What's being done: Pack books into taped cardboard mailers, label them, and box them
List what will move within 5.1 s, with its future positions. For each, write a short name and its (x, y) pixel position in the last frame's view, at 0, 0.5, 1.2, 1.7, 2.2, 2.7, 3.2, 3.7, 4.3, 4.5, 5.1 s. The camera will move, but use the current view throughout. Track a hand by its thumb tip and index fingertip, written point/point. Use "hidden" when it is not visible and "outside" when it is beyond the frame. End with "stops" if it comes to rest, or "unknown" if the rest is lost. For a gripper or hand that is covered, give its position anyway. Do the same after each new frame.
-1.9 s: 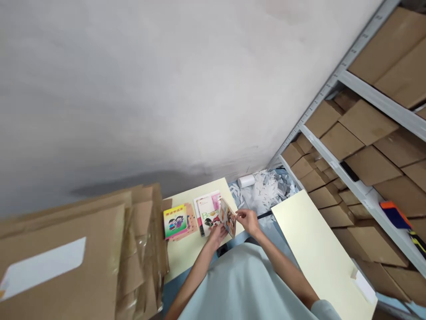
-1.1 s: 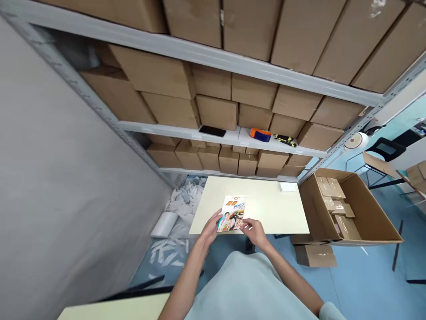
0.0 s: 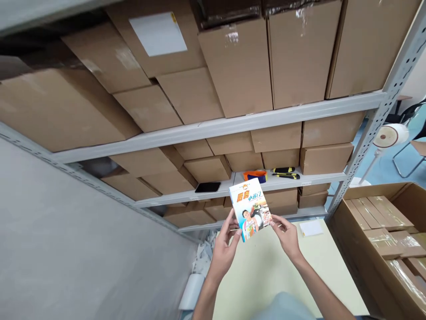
small paperback cookbook with orange title: (250, 209) (243, 170) (253, 183) (241, 193) (243, 196) (246, 192) (286, 198) (266, 204) (254, 194) (261, 194) (256, 209)
left hand: (241, 228)/(233, 209) (225, 205)/(218, 184) (238, 234)/(231, 208) (219, 255)/(213, 222) (222, 264)/(211, 229) (234, 250)/(225, 220) (271, 244)/(272, 226) (246, 231)/(247, 215) (240, 229)/(235, 220) (248, 234)/(243, 222) (232, 234)/(236, 223)
right hand: (271, 221)/(269, 217) (267, 199)/(265, 189) (291, 220)/(286, 209) (281, 235)/(278, 220) (285, 237)/(281, 223) (281, 224)/(279, 211) (270, 221)/(266, 212) (283, 221)/(272, 212) (279, 216)/(283, 196) (258, 239)/(268, 199) (271, 221)/(261, 205)

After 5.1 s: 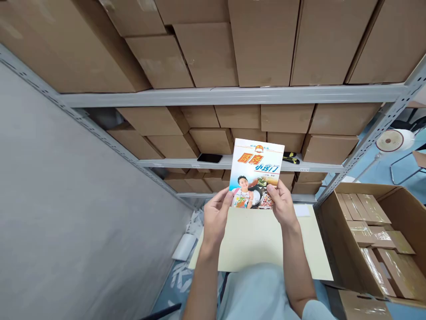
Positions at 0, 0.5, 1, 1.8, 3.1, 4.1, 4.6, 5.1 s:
small paperback cookbook with orange title: (256, 174) (253, 174) (254, 218) (245, 171) (254, 172) (249, 214) (258, 196) (248, 219)
left hand: (232, 190)/(235, 185) (232, 196)/(233, 192) (228, 201)/(229, 190) (240, 199)/(240, 194) (247, 205)/(248, 194) (226, 196)/(231, 191) (240, 207)/(238, 199) (224, 212)/(236, 220)
right hand: (269, 184)/(260, 172) (266, 186)/(258, 178) (263, 206)/(261, 197) (243, 193)/(245, 178) (245, 200)/(246, 185) (273, 207)/(264, 203) (273, 205)/(278, 185) (265, 212)/(260, 222)

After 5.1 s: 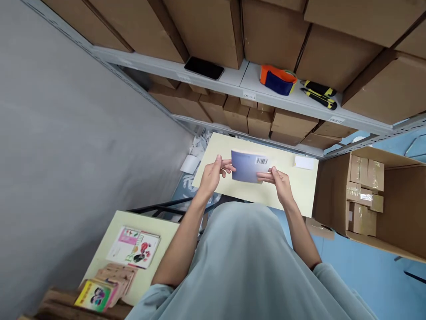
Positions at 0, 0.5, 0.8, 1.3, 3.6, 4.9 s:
small paperback cookbook with orange title: (250, 167) (224, 165) (218, 156) (220, 146) hidden (220, 146)
translucent white foam wrapping sheet: hidden hidden hidden hidden (214, 172) (183, 160)
left hand: (221, 154)/(234, 164) (211, 173)/(212, 161) (204, 163)/(205, 155) (206, 157)/(207, 150) (209, 170)/(212, 172) (176, 171)/(181, 166)
right hand: (273, 166)/(262, 173) (227, 171)/(230, 163) (218, 158)/(221, 157) (219, 152)/(223, 151) unknown

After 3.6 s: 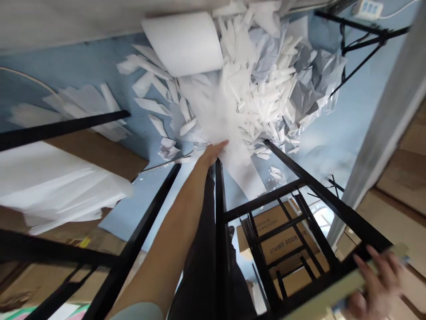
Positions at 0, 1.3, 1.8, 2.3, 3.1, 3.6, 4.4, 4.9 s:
translucent white foam wrapping sheet: (233, 151) (295, 276) (285, 295) (314, 319) (281, 261) (278, 254) (278, 252) (266, 252)

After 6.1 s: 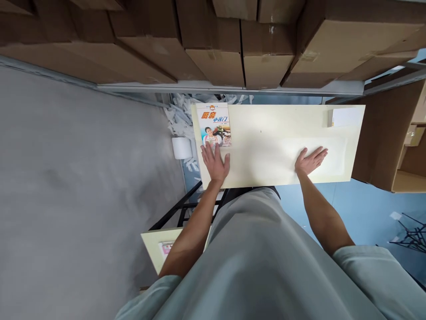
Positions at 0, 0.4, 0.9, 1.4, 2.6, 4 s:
small paperback cookbook with orange title: (214, 124) (214, 124) (216, 124) (218, 124) (252, 146) (321, 159)
right hand: (306, 148)/(323, 147) (306, 149)/(322, 147) (304, 151)/(321, 148) (303, 151)/(319, 149) (304, 149)/(317, 148) (341, 161)/(335, 155)

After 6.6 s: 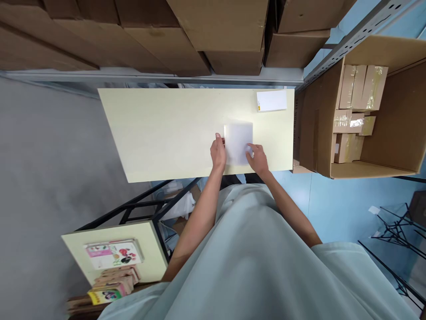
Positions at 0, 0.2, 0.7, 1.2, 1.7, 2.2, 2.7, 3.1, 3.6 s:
left hand: (218, 134)/(226, 141) (230, 139)/(224, 141) (227, 142)/(224, 143) (231, 144)/(222, 142) (234, 144)/(226, 143) (230, 145)/(224, 144) (226, 147)/(225, 147) (223, 147)/(224, 147) (222, 148)/(218, 145)
right hand: (247, 152)/(247, 145) (246, 154)/(245, 147) (245, 156)/(245, 150) (244, 157)/(243, 153) (243, 159)/(243, 155) (244, 159)/(243, 155) (247, 153)/(248, 148) (243, 150)/(248, 146) (242, 151)/(246, 150)

